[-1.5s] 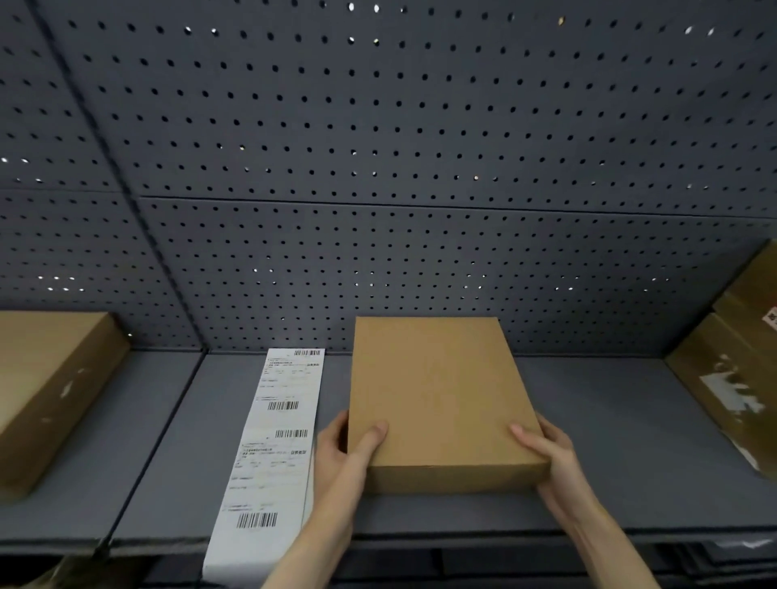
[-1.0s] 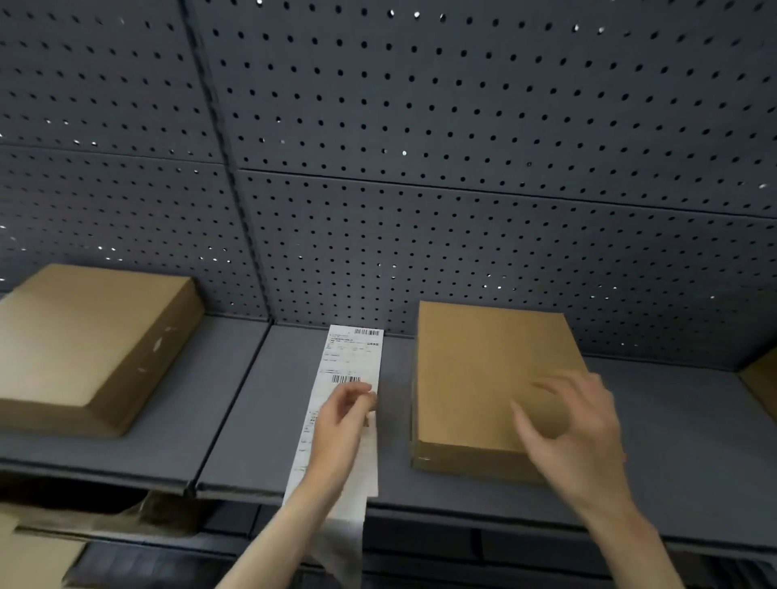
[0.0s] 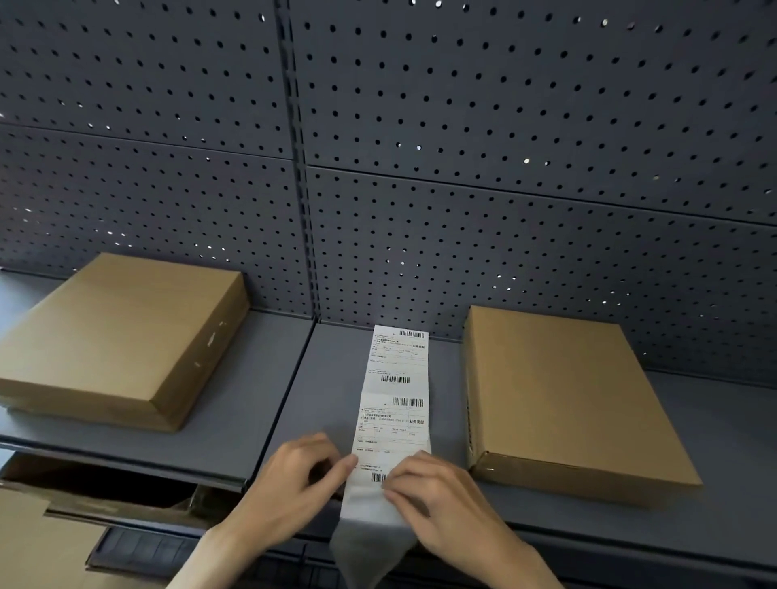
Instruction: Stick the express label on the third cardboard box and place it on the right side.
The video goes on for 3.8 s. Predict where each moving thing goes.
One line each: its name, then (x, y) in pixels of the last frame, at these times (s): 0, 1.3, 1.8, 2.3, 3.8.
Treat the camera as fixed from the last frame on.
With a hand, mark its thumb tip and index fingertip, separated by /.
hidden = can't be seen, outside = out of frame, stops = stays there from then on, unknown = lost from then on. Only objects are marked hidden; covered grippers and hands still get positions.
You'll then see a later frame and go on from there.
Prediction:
white express label: (391, 440) (411, 435) (483, 381) (579, 352) (571, 375)
long white label backing strip: (386, 459) (379, 461) (367, 445) (394, 415) (394, 415)
left hand: (356, 457)/(335, 481) (359, 480)/(349, 488) (315, 472)/(293, 486) (370, 402)/(374, 417) (541, 342)/(535, 365)
right hand: (383, 488)/(383, 490) (428, 413)/(422, 427) (541, 346)/(536, 354) (626, 318)/(614, 327) (611, 369)/(608, 381)

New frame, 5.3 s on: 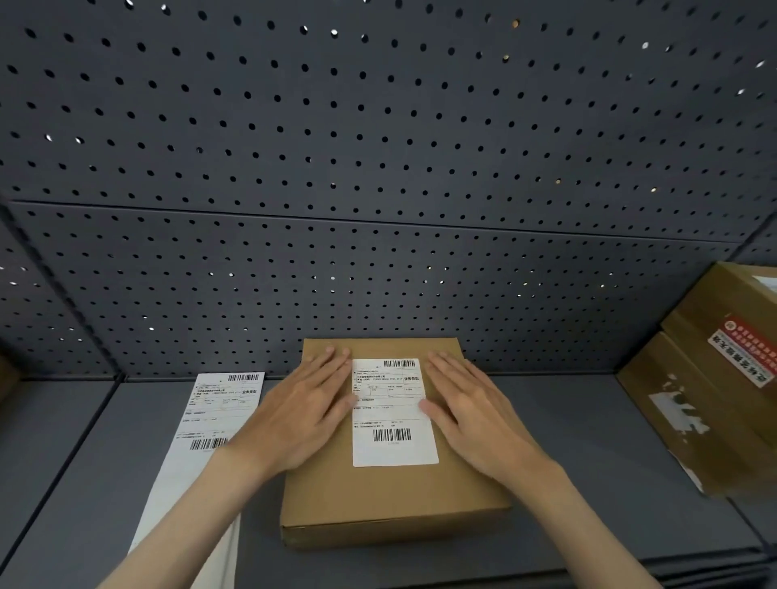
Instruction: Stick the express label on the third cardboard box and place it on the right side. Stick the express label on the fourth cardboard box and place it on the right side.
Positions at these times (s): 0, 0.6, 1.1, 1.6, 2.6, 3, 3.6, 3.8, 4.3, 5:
flat brown cardboard box: (391, 437) (391, 437) (403, 443) (562, 446) (663, 429) (671, 425) (622, 408) stops
flat brown cardboard box with torn patch: (7, 376) (7, 376) (7, 376) (7, 376) (7, 376) (7, 376) (7, 376) (7, 376) (7, 376) outside
white express label: (392, 410) (392, 413) (410, 414) (576, 411) (695, 404) (707, 403) (664, 392) stops
left hand: (358, 394)/(354, 348) (314, 485)/(304, 421) (349, 488)/(326, 437) (569, 536)/(453, 427) (648, 438)/(575, 424) (659, 433)/(595, 417) (529, 416)/(524, 408) (369, 421)/(363, 411) outside outside
right hand: (421, 397)/(426, 353) (459, 471)/(460, 438) (478, 459)/(478, 450) (674, 462)/(640, 452) outside/(764, 442) outside/(767, 450) (624, 432)/(650, 438) (459, 433)/(478, 420) (24, 502)/(64, 468) outside

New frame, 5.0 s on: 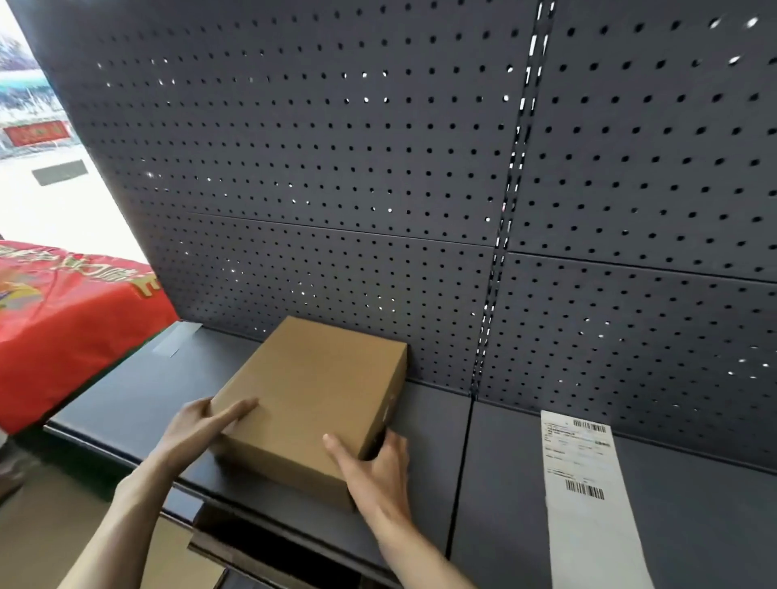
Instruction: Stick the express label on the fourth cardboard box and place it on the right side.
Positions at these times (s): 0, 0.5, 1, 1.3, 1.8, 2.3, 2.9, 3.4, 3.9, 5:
flat brown cardboard box with torn patch: (316, 401) (392, 430) (718, 491) outside outside outside stops
white express label: (580, 458) (580, 458) (580, 458) (580, 458) (580, 458) (580, 458) (580, 458) (580, 458) (580, 458) (597, 450)
long white label backing strip: (591, 510) (591, 510) (591, 510) (591, 510) (591, 510) (591, 510) (591, 510) (591, 510) (589, 572) (599, 588)
left hand: (255, 399)/(239, 421) (338, 461)/(314, 433) (665, 527)/(572, 462) outside/(717, 512) outside/(746, 543) outside/(712, 528) (583, 560)/(550, 544) (575, 570)/(563, 542) (572, 578)/(547, 520) (584, 522)/(587, 531)
right hand: (328, 433)/(367, 426) (441, 465)/(466, 429) outside outside outside outside (599, 522)/(595, 506) (584, 532)/(585, 523) (586, 544)/(578, 535) (604, 492)/(608, 510)

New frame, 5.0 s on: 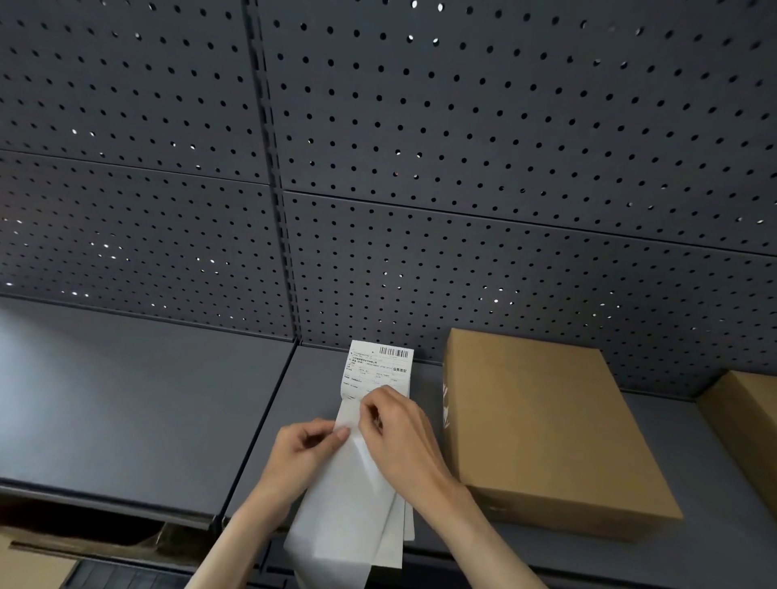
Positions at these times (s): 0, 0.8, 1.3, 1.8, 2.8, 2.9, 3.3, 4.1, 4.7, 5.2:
white express label: (376, 372) (433, 366) (476, 341) (427, 342) (498, 378) (515, 380) (550, 393) (540, 400) stops
long white label backing strip: (352, 480) (343, 459) (347, 455) (370, 425) stops
left hand: (351, 430)/(356, 438) (305, 431)/(285, 451) (304, 449)/(281, 476) (390, 341)/(404, 358) (468, 361)/(474, 376) (484, 360)/(494, 375) (519, 365)/(521, 390) (512, 369)/(503, 377) (526, 377)/(511, 378) (521, 386)/(513, 339)
right hand: (366, 403)/(367, 417) (478, 334)/(473, 348) (512, 312)/(506, 323) (458, 335)/(457, 346) (549, 381)/(540, 384) (565, 384)/(556, 388) (599, 395)/(590, 408) (588, 402)/(587, 419) (565, 385)/(569, 367) (570, 395)/(568, 353)

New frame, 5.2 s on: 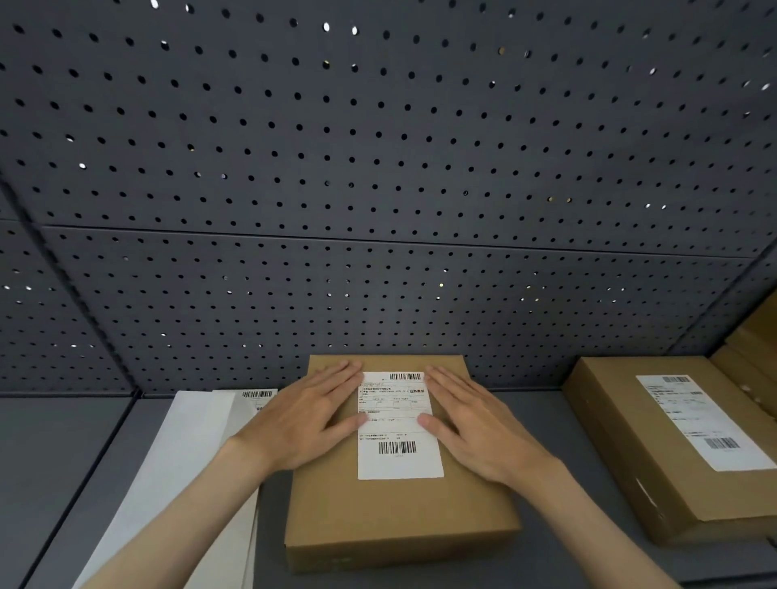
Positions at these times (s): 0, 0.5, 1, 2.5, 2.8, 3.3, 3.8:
flat brown cardboard box with torn patch: (396, 459) (396, 459) (399, 466) (763, 434) (758, 433) (753, 419) (766, 415)
white express label: (397, 424) (398, 425) (402, 428) (772, 393) (773, 393) (774, 389) outside
left hand: (367, 413)/(366, 360) (352, 516)/(358, 448) (346, 497)/(324, 459) (748, 448)/(673, 421) (770, 446)/(678, 417) (761, 423)/(671, 410) (540, 449)/(550, 447)
right hand: (420, 413)/(424, 366) (447, 504)/(435, 460) (474, 472)/(473, 473) outside outside outside (761, 455)/outside

